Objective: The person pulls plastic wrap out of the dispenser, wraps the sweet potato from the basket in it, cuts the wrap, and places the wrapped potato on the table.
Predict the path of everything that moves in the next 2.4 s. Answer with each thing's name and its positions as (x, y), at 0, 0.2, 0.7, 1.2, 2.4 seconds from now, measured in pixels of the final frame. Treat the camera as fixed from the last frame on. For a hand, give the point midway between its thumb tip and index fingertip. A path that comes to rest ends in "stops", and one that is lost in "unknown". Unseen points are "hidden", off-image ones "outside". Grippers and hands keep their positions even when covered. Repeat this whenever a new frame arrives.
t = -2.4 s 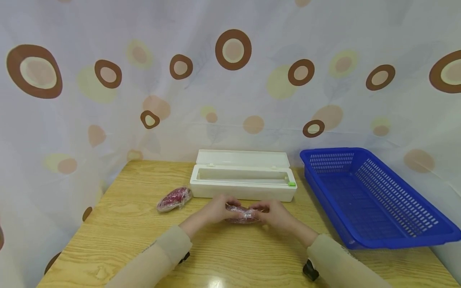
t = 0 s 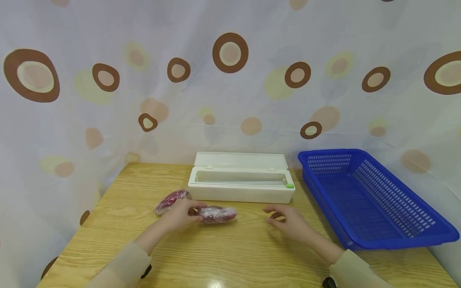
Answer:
plastic-wrapped purple sweet potato: (215, 214) (204, 214) (188, 213) (182, 213) (183, 222)
left hand: (215, 209) (204, 210) (188, 210) (181, 211) (191, 215)
right hand: (272, 212) (277, 213) (282, 213) (283, 212) (284, 207)

